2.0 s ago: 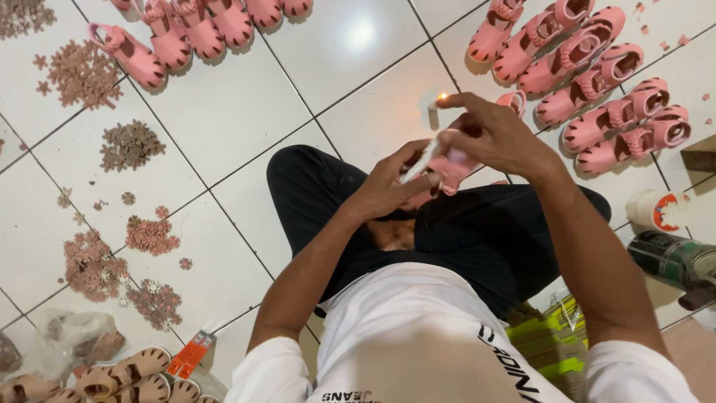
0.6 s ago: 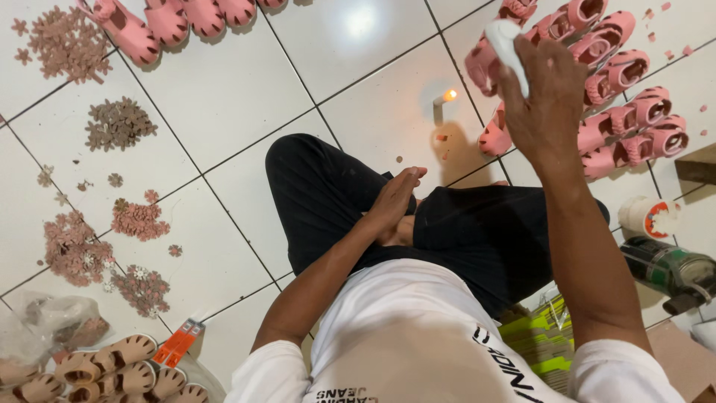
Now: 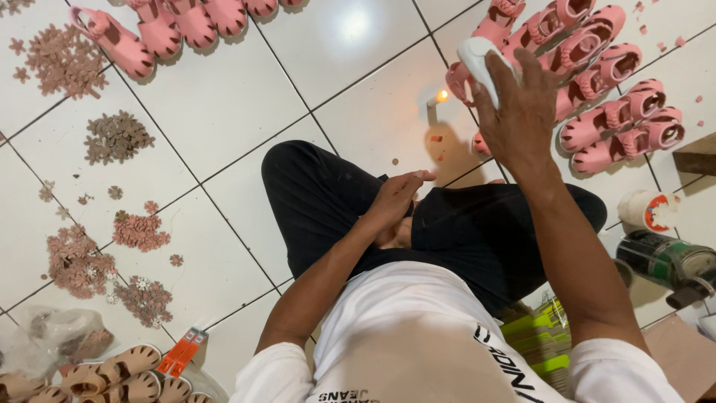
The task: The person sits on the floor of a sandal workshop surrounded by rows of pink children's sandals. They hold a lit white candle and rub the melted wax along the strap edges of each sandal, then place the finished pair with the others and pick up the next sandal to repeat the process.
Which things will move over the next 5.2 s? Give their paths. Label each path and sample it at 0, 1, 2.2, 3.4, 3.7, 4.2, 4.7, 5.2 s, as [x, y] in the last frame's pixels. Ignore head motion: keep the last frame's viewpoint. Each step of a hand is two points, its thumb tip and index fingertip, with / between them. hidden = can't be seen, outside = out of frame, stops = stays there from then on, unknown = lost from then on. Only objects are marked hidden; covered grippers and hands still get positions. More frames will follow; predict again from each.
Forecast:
pink child's sandal: [475, 73] [432, 176] [421, 234] [416, 262] [418, 260] [420, 262] [439, 193] [424, 194]
left hand: [419, 174]/[433, 177] [405, 155]/[421, 136] [377, 158]/[469, 190] [397, 183]/[460, 225] [400, 180]/[469, 229] [412, 180]/[479, 227] [440, 205]/[420, 139] [416, 184]/[399, 147]
right hand: [481, 89]/[494, 61] [476, 171]/[476, 155] [464, 205]/[462, 152] [453, 261]/[440, 220] [458, 251]/[441, 217] [455, 248]/[441, 222] [464, 178]/[464, 176] [430, 188]/[427, 174]

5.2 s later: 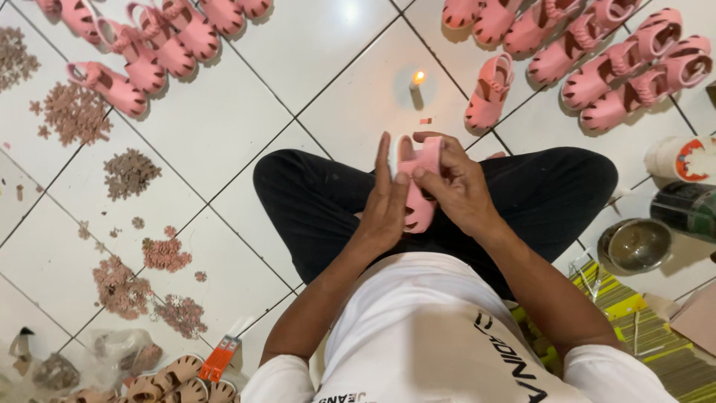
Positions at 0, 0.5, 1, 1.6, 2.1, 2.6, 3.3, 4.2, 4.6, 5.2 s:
pink child's sandal: [417, 181] [381, 172] [377, 182] [373, 201] [356, 219] [410, 20] outside stops
pink child's sandal: [489, 93] [489, 85] [463, 154] [434, 178] [439, 192] outside outside stops
pink child's sandal: [255, 7] [255, 7] [255, 7] [255, 7] [255, 7] [255, 7] [255, 7] outside [328, 80] [363, 125]
pink child's sandal: [224, 15] [224, 15] [224, 15] [224, 15] [224, 15] [224, 15] [224, 15] outside [302, 75] [331, 115]
left hand: [402, 174]/[383, 138] [355, 165]/[381, 156] [337, 153]/[373, 160] [344, 168]/[379, 168] [345, 184]/[379, 196] [278, 156]/[323, 145] [318, 139]/[347, 129] outside [331, 93]/[330, 92] [355, 140]/[343, 97]
right hand: [419, 175]/[415, 161] [457, 104]/[515, 83] [475, 183]/[478, 127] [461, 198]/[434, 154] [415, 235]/[397, 221] outside [424, 128]/[422, 133] [382, 166]/[384, 161] [377, 115]/[362, 137] [383, 113]/[375, 102]

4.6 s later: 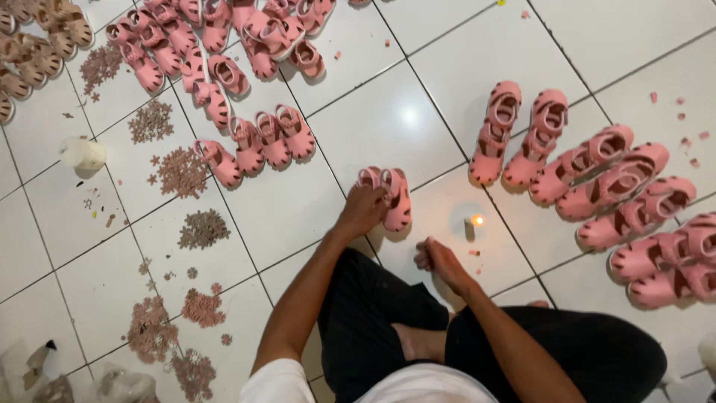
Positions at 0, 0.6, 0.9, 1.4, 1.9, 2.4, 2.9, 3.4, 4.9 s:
pink child's sandal: [395, 200] [417, 239] [461, 263] [515, 219] [499, 209] [499, 209] [490, 197] [505, 198] [512, 193]
pink child's sandal: [370, 185] [387, 228] [375, 226] stops
left hand: [389, 201]/[388, 199] [402, 247]/[400, 208] [398, 232]/[382, 194] [397, 240]/[382, 214] stops
right hand: [426, 229]/[407, 243] [433, 230]/[426, 217] [482, 261]/[477, 238] [528, 217]/[541, 194] [509, 206]/[520, 184] [511, 207]/[524, 188] [498, 212]/[516, 181] [525, 212]/[527, 183] [531, 188]/[538, 172]

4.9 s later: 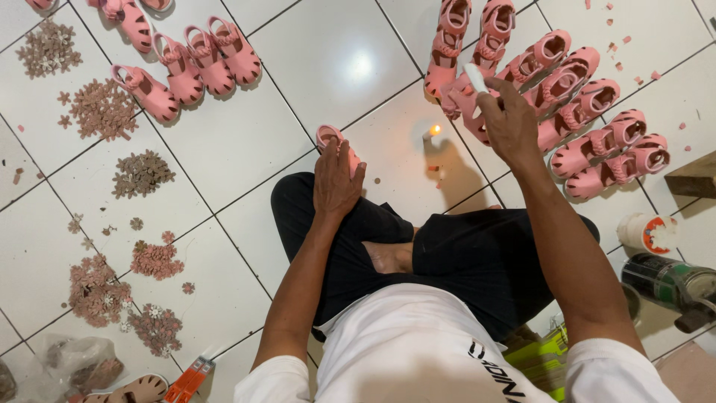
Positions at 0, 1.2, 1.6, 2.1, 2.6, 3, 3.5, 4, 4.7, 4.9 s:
pink child's sandal: [469, 101] [415, 187] [403, 209] [422, 195] [434, 204] [438, 210] [437, 208] [426, 195] [401, 219] [405, 223]
left hand: [363, 165]/[343, 141] [425, 195]/[409, 181] [374, 178]/[434, 203] [411, 207]/[421, 174] [432, 238]/[426, 175] [440, 247]/[430, 180] [437, 244]/[429, 179] [417, 198]/[424, 170] [383, 195]/[423, 203] [390, 201]/[425, 205]
right hand: [485, 97]/[490, 84] [433, 170]/[426, 168] [441, 177]/[426, 177] [450, 185]/[443, 164] [440, 204]/[450, 183] [450, 206]/[458, 188] [447, 207]/[455, 193] [453, 200]/[453, 188] [438, 211]/[422, 185] [424, 217]/[407, 212]

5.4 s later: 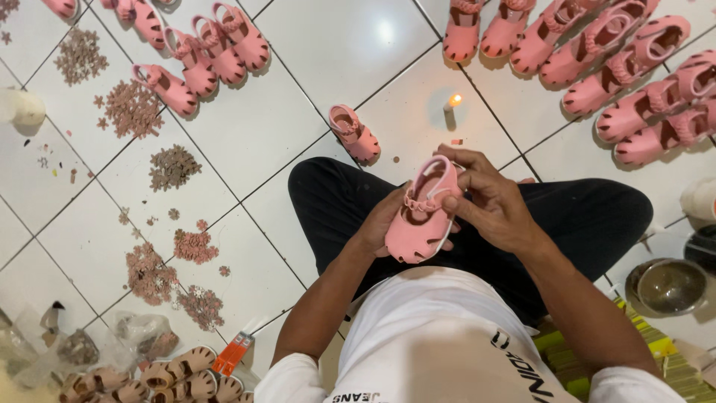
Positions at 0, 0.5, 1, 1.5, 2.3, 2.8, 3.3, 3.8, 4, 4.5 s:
pink child's sandal: [424, 210] [484, 154] [484, 129] stops
pink child's sandal: [355, 132] [355, 132] [361, 136] [442, 177] [492, 50] [484, 60] [479, 57] [476, 64] [467, 97] [477, 123]
left hand: [407, 183]/[446, 190] [429, 177]/[417, 155] [364, 126]/[357, 120] [418, 168]/[432, 179] [385, 153]/[382, 144] [359, 139]/[377, 134] [352, 135]/[376, 130] [356, 122]/[379, 119] [390, 103]/[395, 87] [452, 141]/[473, 144]
right hand: [445, 201]/[442, 200] [473, 170]/[493, 150] [478, 174]/[483, 154] [435, 216]/[452, 167] [498, 70]/[519, 27] [491, 80]/[512, 41] [483, 80]/[506, 38] [480, 89]/[500, 48] [478, 106]/[488, 74] [499, 136]/[491, 115]

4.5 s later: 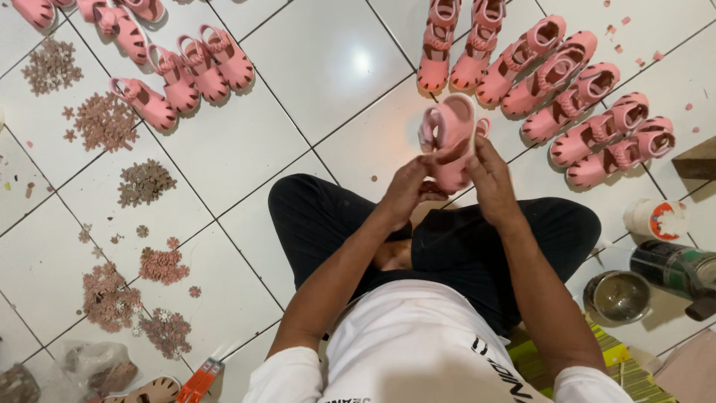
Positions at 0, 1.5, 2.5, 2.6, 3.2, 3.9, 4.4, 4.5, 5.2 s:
pink child's sandal: [450, 143] [427, 157] [428, 168] [425, 184] [419, 214] [419, 221] [419, 224] [421, 229] [433, 175]
left hand: [427, 161]/[445, 165] [394, 163]/[417, 147] [398, 151]/[429, 144] [382, 147]/[444, 155] [382, 145]/[455, 185] [389, 155]/[449, 191] [395, 158]/[454, 200] [400, 162]/[457, 205] [420, 175]/[406, 137]
right hand: [469, 157]/[461, 138] [460, 150]/[440, 148] [497, 133]/[483, 123] [490, 132]/[482, 112] [427, 198]/[420, 176] [452, 211]/[425, 168] [444, 218]/[436, 180] [440, 218]/[435, 192] [446, 176]/[437, 171]

